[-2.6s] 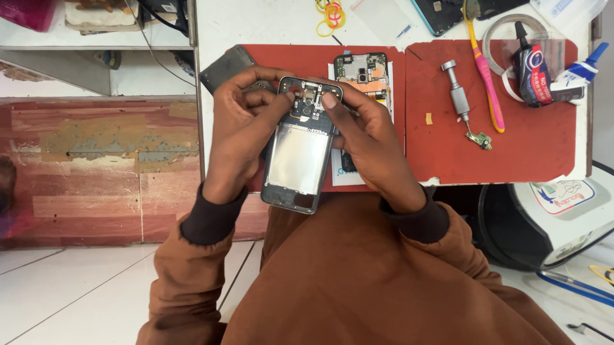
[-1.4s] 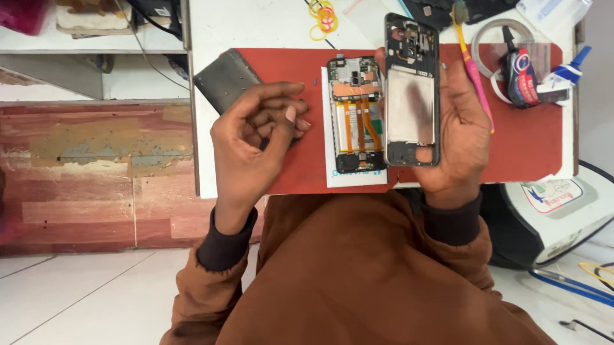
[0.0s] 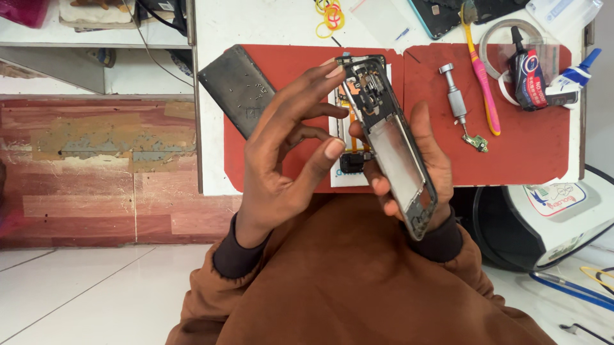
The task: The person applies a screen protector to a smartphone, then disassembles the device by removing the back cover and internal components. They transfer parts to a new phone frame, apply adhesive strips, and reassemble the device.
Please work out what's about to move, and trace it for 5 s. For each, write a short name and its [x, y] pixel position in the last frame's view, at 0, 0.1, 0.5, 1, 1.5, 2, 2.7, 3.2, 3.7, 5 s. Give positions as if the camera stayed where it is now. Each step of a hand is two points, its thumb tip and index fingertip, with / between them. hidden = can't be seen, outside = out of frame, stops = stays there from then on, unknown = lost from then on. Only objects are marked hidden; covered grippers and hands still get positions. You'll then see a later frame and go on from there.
phone mid-frame with silver plate: [389, 146] [385, 143] [434, 102] [442, 111] [379, 145] [422, 130] [394, 129] [382, 121] [374, 110] [374, 110]
small clear zip bag: [386, 19] [386, 19] [386, 19] [386, 19] [386, 19] [386, 19] [388, 24] [344, 96] [411, 185] [367, 173]
left hand: [338, 140]/[327, 82] [316, 131]/[304, 70] [293, 102]/[294, 86] [309, 90]/[313, 86] [273, 110]/[270, 105] [333, 75]/[336, 65] [373, 30]/[375, 8] [347, 116]/[329, 59] [392, 191]/[372, 192] [349, 158]/[370, 154]
right hand: [429, 105]/[352, 126] [436, 105]/[365, 110] [495, 84]/[441, 68] [506, 90]/[449, 71] [397, 127]/[381, 100] [435, 118]/[427, 93] [410, 127]/[406, 97] [398, 134]/[405, 103] [420, 183]/[426, 168] [397, 164]/[390, 159]

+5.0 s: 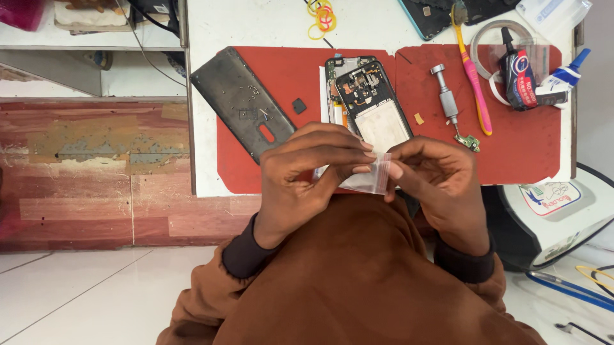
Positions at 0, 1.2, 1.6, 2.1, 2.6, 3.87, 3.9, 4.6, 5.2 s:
phone mid-frame with silver plate: [376, 115] [376, 115] [376, 115] [376, 115] [376, 115] [376, 115] [376, 115] [375, 122] [346, 140]
small clear zip bag: [363, 174] [311, 126] [286, 122] [263, 114] [268, 89] [407, 64] stops
long thin blue side button: hidden [288, 136] [297, 132] [307, 127] [301, 142] hidden hidden hidden hidden
left hand: [344, 160]/[365, 156] [313, 152]/[291, 79] [288, 149]/[273, 85] [270, 135]/[253, 83] [279, 115]/[252, 67] [310, 139]/[308, 132] [316, 140]/[313, 134] [342, 112]/[353, 78] [358, 172]/[278, 57]
right hand: [392, 165]/[386, 160] [344, 141]/[345, 118] [314, 135]/[316, 116] [314, 138]/[318, 128] [353, 125]/[353, 107] [401, 136]/[404, 121] [390, 146]/[392, 132] [403, 132]/[406, 122] [385, 141]/[385, 129]

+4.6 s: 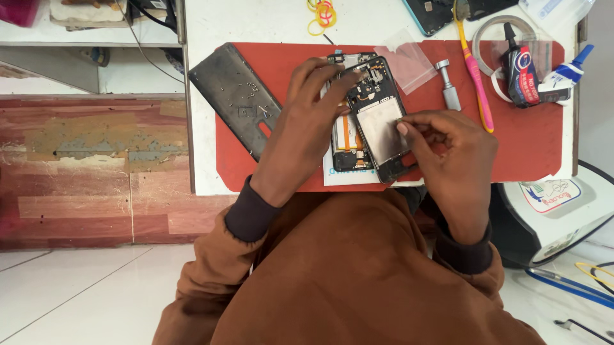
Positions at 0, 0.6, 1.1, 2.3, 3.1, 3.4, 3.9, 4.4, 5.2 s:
phone mid-frame with silver plate: [378, 119] [350, 135] [333, 153] [315, 139] [328, 137] [330, 135] [361, 135] [373, 127] [412, 127]
short blue side button: hidden hidden hidden [382, 142] [377, 145] [376, 143] [387, 139] [392, 140] [402, 135]
left hand: [344, 109]/[356, 76] [360, 168]/[281, 54] [379, 230]/[283, 72] [353, 129]/[283, 78] [357, 126]/[282, 75] [357, 123]/[285, 74] [379, 131]/[306, 70] [383, 121]/[315, 57] [402, 132]/[333, 47]
right hand: [404, 130]/[407, 121] [387, 138]/[387, 126] [392, 144]/[395, 130] [384, 145]/[398, 138] [377, 147]/[392, 142] [376, 147]/[391, 141] [390, 141]/[402, 134] [393, 143]/[406, 139] [410, 141]/[411, 130]

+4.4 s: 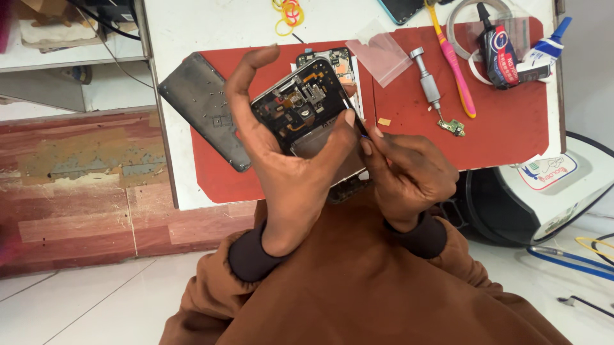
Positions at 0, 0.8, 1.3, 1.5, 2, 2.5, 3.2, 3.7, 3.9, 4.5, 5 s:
phone mid-frame with silver plate: [313, 130] [329, 134] [332, 124] [327, 118] [363, 127] [376, 136] [343, 144] [351, 138] [353, 136] [348, 142] [343, 144]
short blue side button: [366, 135] [376, 129] [382, 125] [376, 122] hidden hidden hidden hidden hidden [354, 135] [362, 134]
left hand: [346, 118]/[271, 60] [363, 129]/[284, 48] [375, 119]/[315, 55] [362, 120]/[308, 62] [371, 146]/[361, 111] [375, 158]/[371, 109] [347, 139]/[320, 69] [353, 142]/[335, 73] [353, 149]/[337, 75] [347, 157]/[330, 78] [333, 153]/[324, 78]
right hand: [367, 138]/[379, 133] [384, 134]/[384, 123] [387, 133]/[393, 123] [380, 129]/[388, 117] [376, 123]/[378, 110] [376, 129]/[377, 115] [365, 142]/[361, 131] [366, 139]/[362, 131] [365, 140]/[360, 132] [367, 143]/[360, 129] [365, 138]/[362, 123]

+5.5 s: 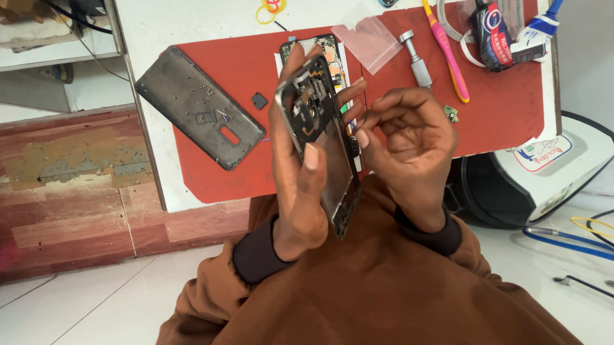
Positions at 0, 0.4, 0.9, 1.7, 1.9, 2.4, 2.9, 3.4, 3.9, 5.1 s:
phone mid-frame with silver plate: [321, 144] [329, 140] [332, 121] [334, 124] [333, 124] [329, 123] [328, 126] [343, 125] [347, 130] [332, 129]
left hand: [310, 150]/[296, 68] [330, 157]/[311, 72] [338, 157]/[313, 73] [346, 165]/[318, 84] [339, 163]/[314, 80] [334, 164]/[311, 79] [335, 178]/[314, 80] [354, 180]/[331, 84] [360, 186]/[334, 89] [346, 183]/[317, 89]
right hand: [362, 130]/[381, 105] [354, 131]/[372, 107] [349, 129]/[362, 101] [347, 135]/[350, 81] [355, 122]/[348, 92] [346, 123]/[344, 102] [347, 127]/[347, 106] [350, 126]/[351, 106] [352, 127]/[355, 108] [342, 123]/[347, 114]

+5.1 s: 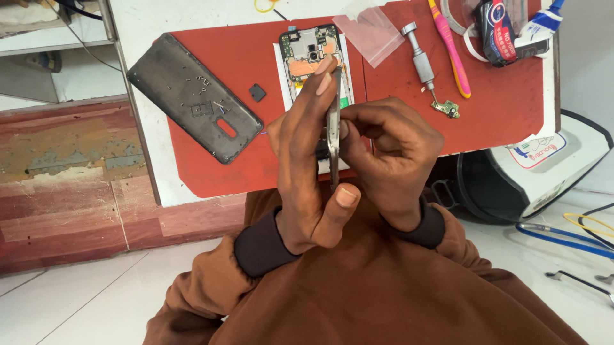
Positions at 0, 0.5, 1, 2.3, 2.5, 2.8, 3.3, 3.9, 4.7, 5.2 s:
phone mid-frame with silver plate: [334, 128] [335, 130] [327, 124] [323, 128] [337, 137] [334, 136] [329, 135] [333, 136] [339, 145] [334, 138]
left hand: [347, 184]/[318, 86] [349, 183]/[320, 86] [341, 175]/[313, 83] [340, 181]/[308, 85] [351, 185]/[322, 93] [349, 189]/[320, 95] [347, 189]/[315, 95] [348, 187]/[318, 92] [357, 193]/[325, 103] [350, 191]/[319, 98]
right hand: [342, 121]/[348, 112] [338, 123]/[347, 108] [339, 118]/[342, 107] [333, 122]/[338, 107] [337, 125]/[344, 107] [336, 124]/[340, 109] [338, 125]/[333, 110] [338, 123]/[342, 106] [337, 127]/[345, 104] [336, 123]/[337, 114]

